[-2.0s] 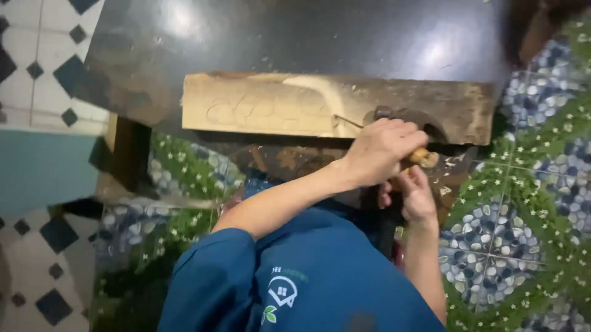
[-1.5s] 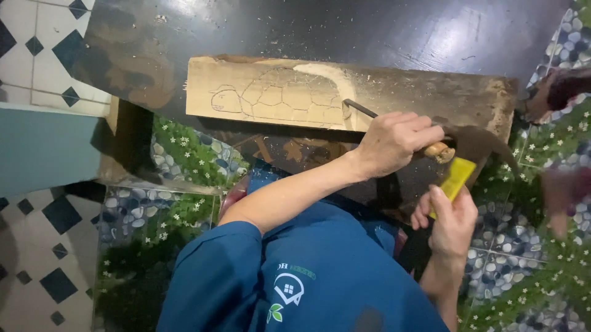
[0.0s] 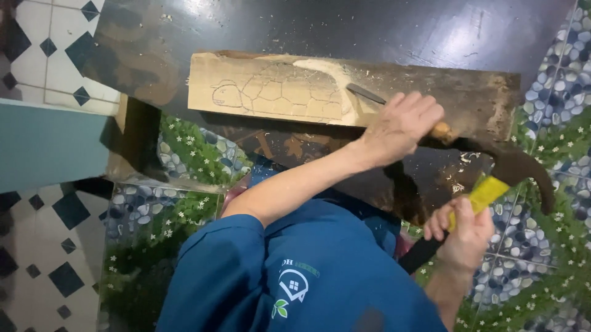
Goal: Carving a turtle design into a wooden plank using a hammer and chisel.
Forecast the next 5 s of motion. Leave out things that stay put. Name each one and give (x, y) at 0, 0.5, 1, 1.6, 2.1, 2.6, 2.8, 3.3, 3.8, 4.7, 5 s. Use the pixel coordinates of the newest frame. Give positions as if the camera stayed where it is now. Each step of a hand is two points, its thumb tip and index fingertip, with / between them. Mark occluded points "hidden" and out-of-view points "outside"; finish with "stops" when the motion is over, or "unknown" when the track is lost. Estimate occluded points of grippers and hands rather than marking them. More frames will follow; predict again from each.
wooden-handled chisel: (400, 111) (393, 103) (388, 94) (390, 93) (382, 86) (384, 88) (372, 79) (384, 81) (381, 71) (390, 110) (385, 106)
claw hammer with yellow and black handle: (475, 203) (469, 203) (455, 187) (449, 192) (448, 186) (461, 189) (438, 175) (447, 174) (465, 173) (471, 214) (448, 198)
left hand: (425, 118)/(434, 122) (411, 123)/(425, 111) (411, 95)/(419, 102) (436, 107)/(425, 103) (407, 93)/(412, 93) (423, 90)/(415, 96) (417, 83)/(407, 82) (425, 82)/(416, 84) (394, 75)/(411, 67) (390, 117)/(413, 127) (411, 120)/(415, 119)
right hand: (466, 199)/(458, 201) (461, 198)/(453, 201) (442, 178)/(441, 186) (436, 188)/(432, 194) (439, 181)/(432, 186) (449, 181)/(444, 189) (425, 167)/(424, 175) (434, 170)/(431, 178) (451, 168)/(448, 180) (455, 208)/(446, 219) (440, 193)/(432, 197)

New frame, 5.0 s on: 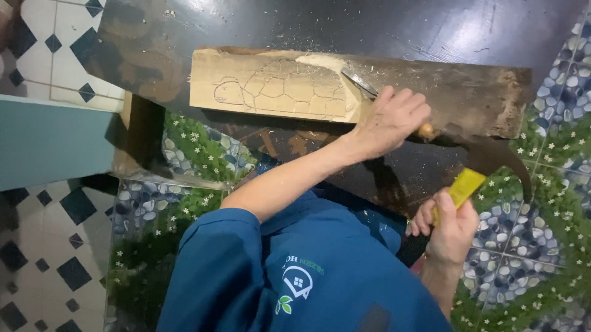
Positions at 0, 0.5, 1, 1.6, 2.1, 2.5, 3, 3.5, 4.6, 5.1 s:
wooden-handled chisel: (391, 103) (373, 83) (392, 103) (391, 104) (392, 111) (376, 92) (389, 106) (382, 98) (393, 121) (354, 72)
claw hammer with yellow and black handle: (453, 197) (445, 188) (451, 204) (459, 207) (459, 219) (451, 208) (455, 209) (465, 202) (482, 235) (481, 221)
left hand: (417, 117)/(421, 117) (405, 92)/(405, 92) (420, 114)/(422, 116) (384, 110)/(419, 117) (393, 123)/(415, 130) (411, 106)/(410, 104) (385, 119)/(415, 122) (394, 100)/(418, 106) (392, 126)/(417, 137) (397, 72)/(397, 86)
right hand: (446, 193)/(437, 196) (435, 184)/(427, 190) (441, 200)/(433, 207) (443, 206)/(436, 227) (444, 215)/(439, 225) (443, 202)/(436, 211) (441, 206)/(437, 217) (449, 197)/(445, 214) (462, 236)/(456, 253) (469, 217)/(463, 225)

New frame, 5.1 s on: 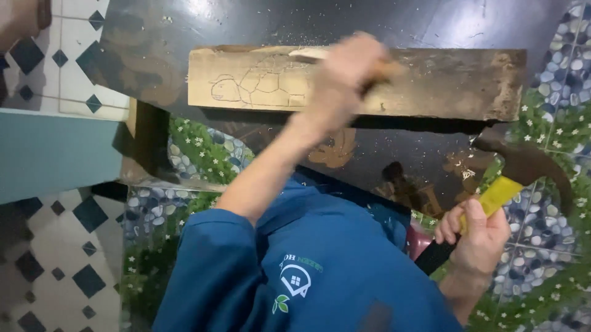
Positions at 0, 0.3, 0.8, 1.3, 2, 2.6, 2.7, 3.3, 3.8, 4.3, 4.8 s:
wooden plank with turtle drawing: (356, 82) (356, 82) (361, 87) (365, 89) (374, 95) (359, 104) (360, 102) (369, 99) (362, 98) (354, 103) (354, 103)
wooden-handled chisel: (346, 64) (292, 82) (195, 72) (201, 122) (287, 103) (285, 86) (285, 87) (291, 95) (329, 152) (334, 167) (417, 162)
claw hammer with yellow and black handle: (484, 205) (465, 196) (458, 179) (455, 128) (433, 149) (434, 156) (432, 156) (428, 159) (429, 158) (429, 157) (475, 225)
left hand: (388, 61)/(389, 74) (320, 96)/(340, 62) (219, 69)/(205, 51) (221, 120)/(204, 99) (314, 102)/(303, 102) (305, 90)/(296, 93) (303, 91)/(294, 95) (314, 95)/(303, 92) (361, 162)/(366, 111) (356, 184)/(364, 164) (450, 175)/(442, 174)
right hand: (471, 201)/(466, 210) (453, 191)/(452, 202) (443, 174)/(445, 177) (446, 118)/(444, 113) (425, 140)/(422, 141) (432, 142)/(425, 141) (434, 140)/(424, 140) (429, 139)/(420, 138) (426, 137)/(420, 136) (426, 136)/(419, 135) (475, 206)/(468, 216)

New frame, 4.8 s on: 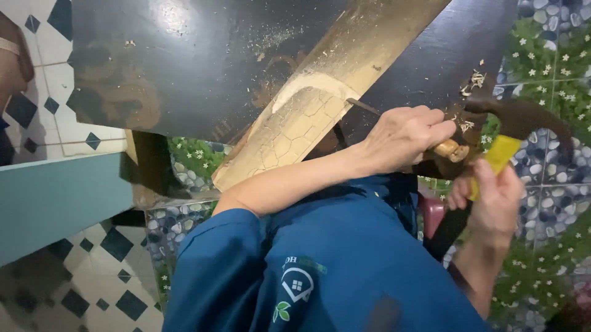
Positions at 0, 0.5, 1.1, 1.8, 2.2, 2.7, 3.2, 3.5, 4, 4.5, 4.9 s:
wooden-handled chisel: (408, 128) (421, 154) (398, 123) (389, 120) (372, 123) (379, 127) (399, 125) (397, 130) (398, 125) (395, 108) (396, 115)
claw hammer with yellow and black handle: (482, 180) (499, 183) (471, 175) (449, 166) (417, 154) (419, 154) (461, 177) (477, 192) (478, 201) (481, 213) (475, 203)
left hand: (445, 134)/(436, 135) (446, 158)/(448, 165) (430, 124)/(431, 126) (417, 131)/(421, 127) (394, 129)/(390, 126) (416, 136)/(426, 130) (464, 150)/(457, 126) (468, 155)/(436, 145) (466, 141)/(427, 138) (457, 114)/(419, 120) (452, 121)/(429, 124)
right hand: (479, 160)/(473, 172) (491, 170)/(480, 178) (461, 169)/(454, 178) (444, 153)/(436, 152) (415, 124)/(410, 126) (413, 136)/(409, 128) (463, 160)/(455, 158) (474, 180)/(464, 182) (479, 187)/(467, 187) (485, 191)/(472, 190) (471, 188)/(467, 192)

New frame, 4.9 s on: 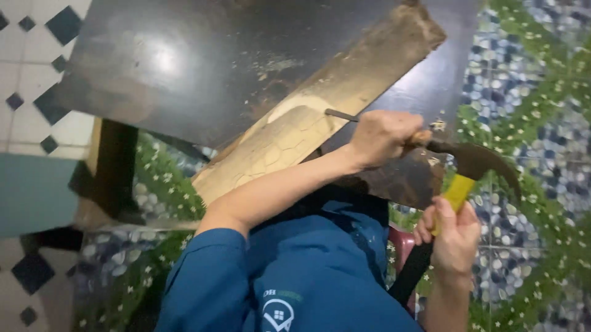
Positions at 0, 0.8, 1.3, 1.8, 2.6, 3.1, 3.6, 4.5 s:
claw hammer with yellow and black handle: (443, 214) (438, 200) (455, 204) (431, 195) (465, 205) (436, 201) (461, 207) (441, 207)
left hand: (424, 132)/(405, 135) (425, 121)/(409, 125) (424, 118)/(406, 127) (422, 127)/(403, 126) (419, 126)/(409, 136) (423, 124)/(404, 129) (426, 137)/(411, 141) (414, 121)/(398, 130)
right hand: (439, 200)/(436, 204) (429, 189)/(426, 197) (446, 196)/(442, 203) (422, 185)/(421, 194) (454, 198)/(451, 208) (429, 191)/(421, 206) (452, 199)/(447, 211) (430, 196)/(431, 207)

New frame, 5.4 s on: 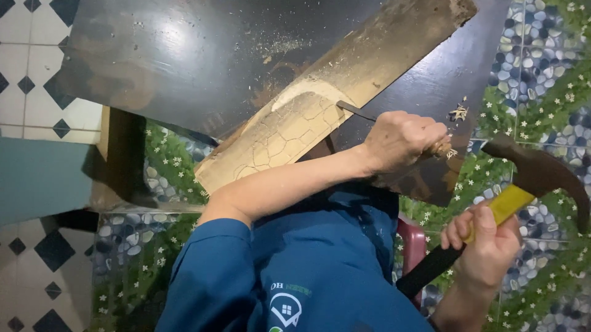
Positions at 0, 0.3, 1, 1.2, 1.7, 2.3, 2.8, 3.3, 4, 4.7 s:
wooden-handled chisel: (394, 127) (392, 121) (388, 125) (390, 124) (387, 120) (387, 115) (377, 111) (379, 108) (365, 94) (373, 96)
claw hammer with yellow and black handle: (489, 217) (458, 212) (443, 206) (485, 214) (450, 210) (458, 210) (446, 206) (457, 208) (431, 192) (453, 188)
left hand: (441, 138)/(426, 141) (435, 126)/(423, 133) (437, 142)/(428, 139) (424, 126)/(419, 137) (436, 131)/(420, 133) (434, 128)/(425, 134) (423, 118)/(414, 123) (439, 132)/(415, 123) (424, 97)/(405, 100) (413, 88)/(408, 103)
right hand: (480, 206)/(475, 215) (450, 200)/(445, 212) (443, 192)/(431, 207) (474, 202)/(470, 226) (441, 203)/(432, 227) (454, 202)/(445, 215) (441, 198)/(434, 211) (446, 201)/(442, 219) (422, 182)/(422, 197) (443, 178)/(440, 195)

